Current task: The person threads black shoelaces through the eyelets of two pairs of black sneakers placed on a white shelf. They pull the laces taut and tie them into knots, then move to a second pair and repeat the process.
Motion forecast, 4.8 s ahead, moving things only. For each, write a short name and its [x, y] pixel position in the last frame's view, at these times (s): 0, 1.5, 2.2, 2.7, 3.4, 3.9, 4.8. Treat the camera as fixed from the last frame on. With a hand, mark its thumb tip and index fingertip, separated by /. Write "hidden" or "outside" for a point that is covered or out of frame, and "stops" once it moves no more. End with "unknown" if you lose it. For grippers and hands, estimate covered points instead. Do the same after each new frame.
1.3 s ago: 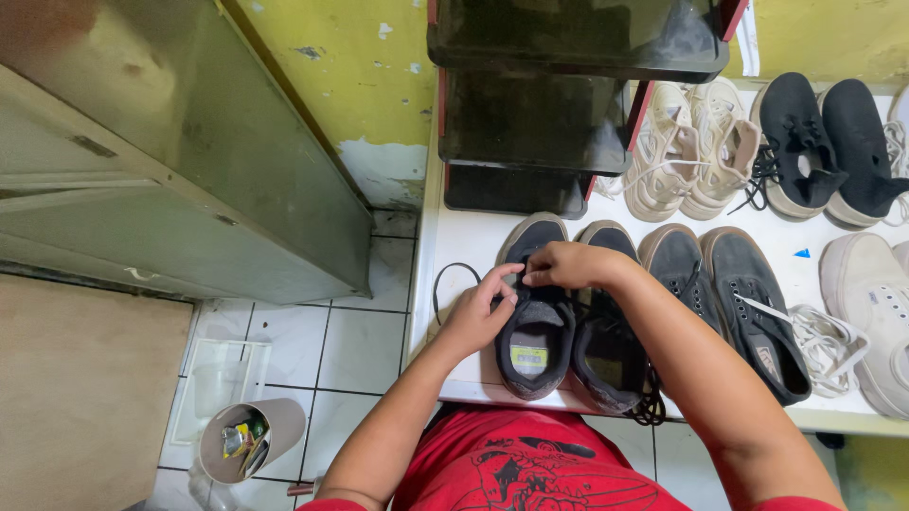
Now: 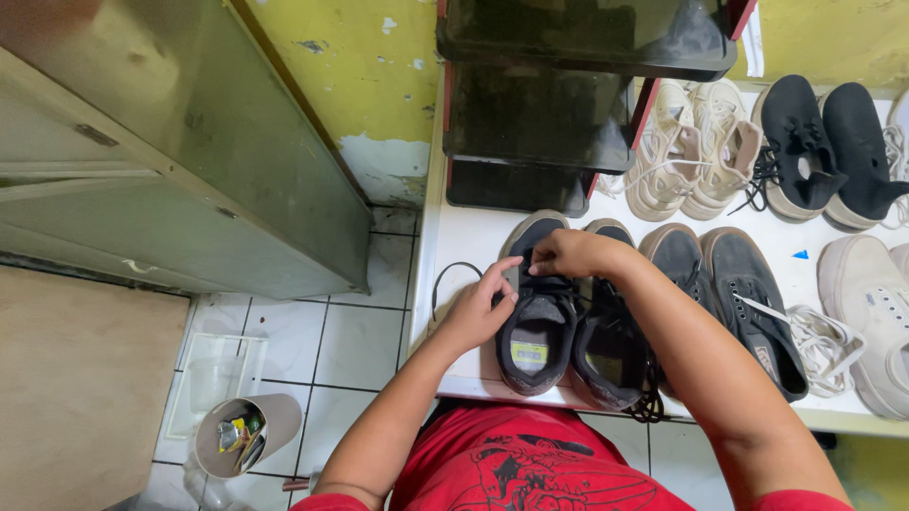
left hand: [514, 298]/[517, 259] [515, 297]/[524, 266] [519, 292]/[528, 267] [533, 276]/[529, 269] [517, 269]/[526, 265] [522, 271]/[523, 264] [533, 300]/[516, 227]
right hand: [531, 273]/[537, 270] [543, 274]/[546, 275] [588, 273]/[582, 269] [572, 293]/[568, 280] [571, 287]/[566, 278] [569, 285]/[566, 276] [535, 266]/[537, 258]

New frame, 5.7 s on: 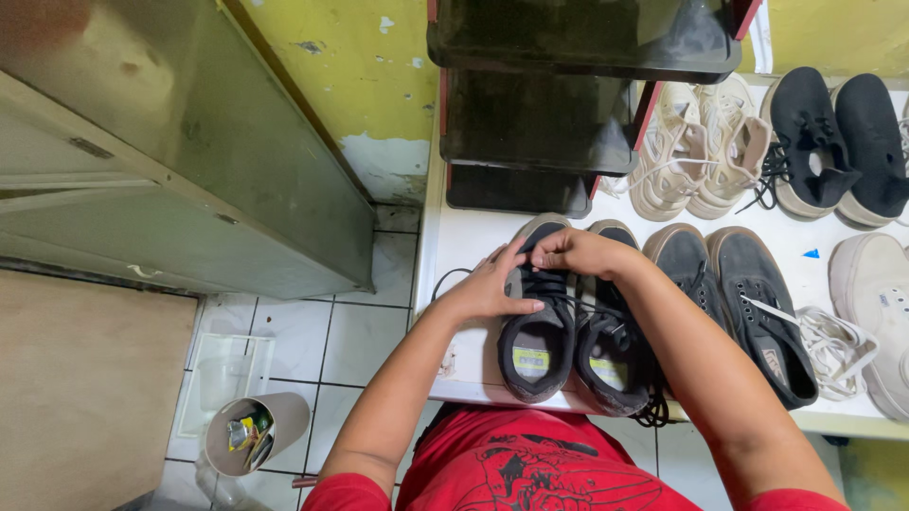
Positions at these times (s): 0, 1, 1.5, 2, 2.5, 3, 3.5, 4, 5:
left hand: [538, 311]/[519, 234] [538, 312]/[527, 244] [523, 297]/[514, 296] [524, 302]/[515, 298] [522, 303]/[512, 301] [519, 307]/[512, 307] [512, 308]/[502, 308] [514, 283]/[517, 277] [526, 265]/[528, 247]
right hand: [537, 261]/[533, 269] [547, 256]/[544, 266] [576, 297]/[567, 285] [533, 285]/[544, 278] [538, 269]/[541, 281] [558, 268]/[557, 265] [578, 328]/[571, 316] [589, 268]/[582, 259] [560, 272]/[550, 256]

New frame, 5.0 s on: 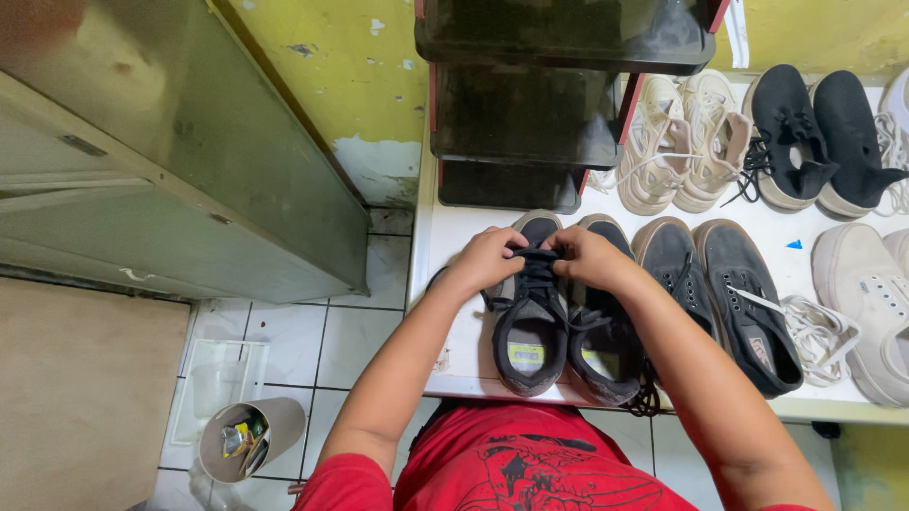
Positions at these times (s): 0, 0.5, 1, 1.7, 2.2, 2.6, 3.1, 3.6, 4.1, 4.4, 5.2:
black shoelace: [535, 267] [537, 267] [534, 266] [535, 271] [537, 269] [535, 271] [531, 277] [521, 279] [521, 275] [519, 278] [518, 284]
left hand: [520, 263]/[523, 244] [517, 260]/[521, 252] [513, 266]/[521, 243] [515, 266]/[522, 252] [517, 262]/[522, 252] [518, 265]/[522, 256] [510, 319]/[504, 308] [497, 322]/[490, 322] [497, 319]/[491, 321] [492, 321]/[485, 323] [475, 374]/[464, 374]
right hand: [555, 269]/[545, 254] [537, 247]/[535, 242] [534, 249]/[533, 255] [532, 259]/[532, 262] [541, 245]/[536, 258] [541, 249]/[534, 258] [571, 279]/[548, 235] [556, 289]/[540, 233] [559, 261]/[525, 228] [557, 280]/[529, 231] [563, 271]/[530, 235]

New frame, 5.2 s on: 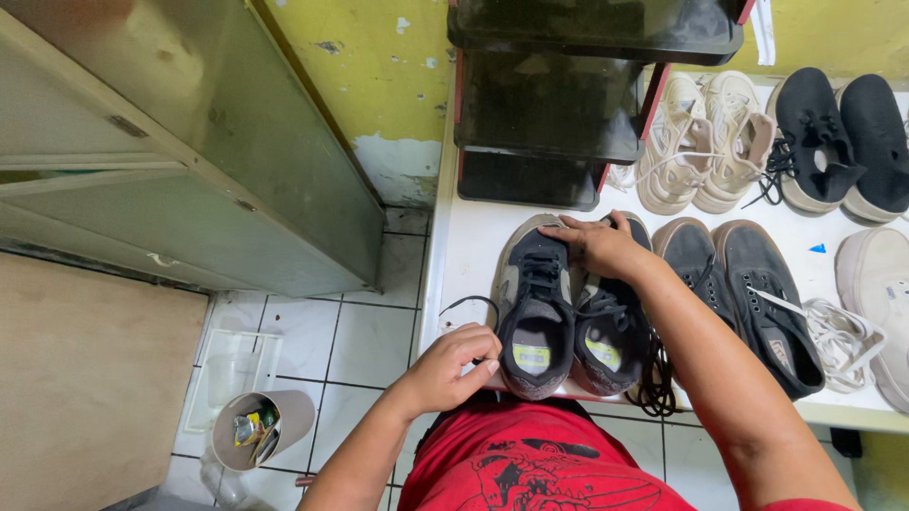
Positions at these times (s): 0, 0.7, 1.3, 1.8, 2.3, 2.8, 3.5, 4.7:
left hand: [493, 365]/[483, 365] [514, 301]/[511, 242] [535, 319]/[521, 259] [531, 286]/[535, 279] [526, 281]/[523, 275] [528, 277]/[525, 274] [517, 275]/[525, 260] [519, 262]/[520, 254]
right hand: [577, 270]/[544, 234] [570, 285]/[573, 281] [567, 276]/[563, 272] [557, 281]/[558, 278] [566, 276]/[556, 272] [565, 279]/[559, 272] [557, 276]/[553, 265] [557, 277]/[544, 264]

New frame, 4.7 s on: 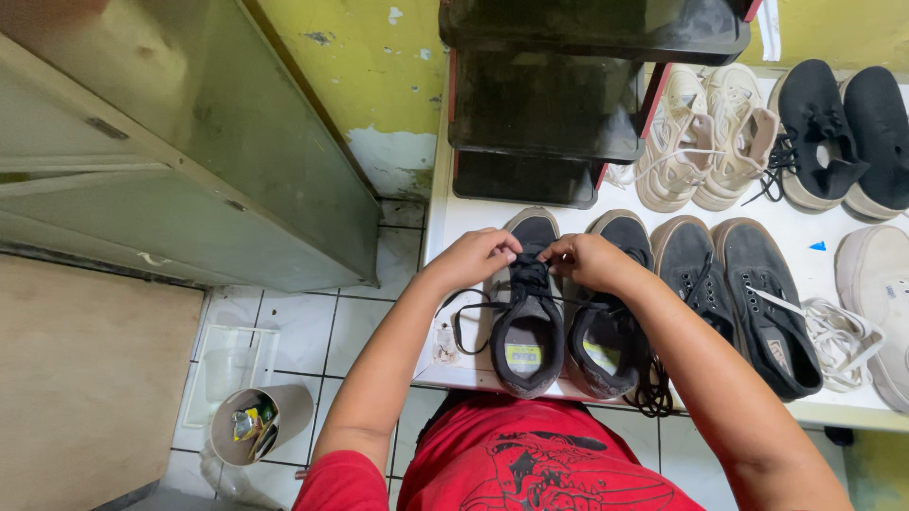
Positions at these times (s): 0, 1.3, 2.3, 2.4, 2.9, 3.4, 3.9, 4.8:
left hand: [514, 259]/[516, 250] [512, 253]/[516, 250] [509, 266]/[519, 241] [511, 266]/[518, 240] [513, 261]/[519, 235] [503, 269]/[503, 263] [513, 292]/[506, 293] [511, 277]/[516, 253]
right hand: [554, 273]/[540, 260] [553, 264]/[542, 256] [532, 253]/[528, 252] [529, 249]/[528, 253] [533, 238]/[533, 246] [582, 229]/[566, 219] [559, 241]/[545, 225] [553, 241]/[548, 230]

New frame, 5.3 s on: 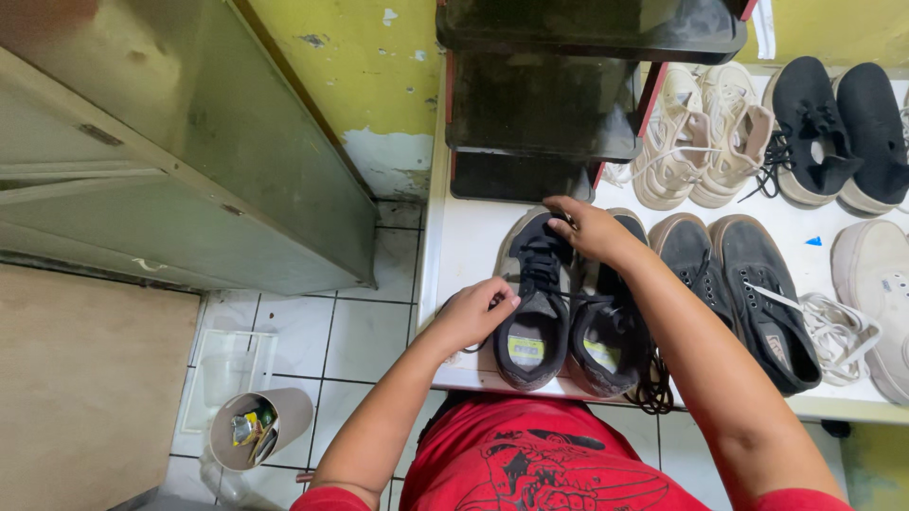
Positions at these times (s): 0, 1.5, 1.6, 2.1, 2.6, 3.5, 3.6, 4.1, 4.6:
black shoelace: [537, 270] [542, 286] [544, 287] [540, 303] [578, 283] [539, 208] [526, 206] [547, 265] [546, 289]
left hand: [515, 303]/[507, 302] [542, 258]/[549, 245] [542, 252]/[550, 242] [531, 247]/[541, 240] [583, 268]/[575, 310] [457, 182]/[452, 205] [407, 184]/[409, 205] [517, 233]/[535, 214] [548, 295]/[544, 290]
right hand: [551, 222]/[544, 200] [571, 317]/[568, 305] [574, 325]/[567, 316] [571, 390]/[558, 382] [611, 309]/[591, 292] [667, 235]/[654, 257] [693, 237]/[680, 257] [596, 273]/[589, 281] [559, 324]/[572, 298]

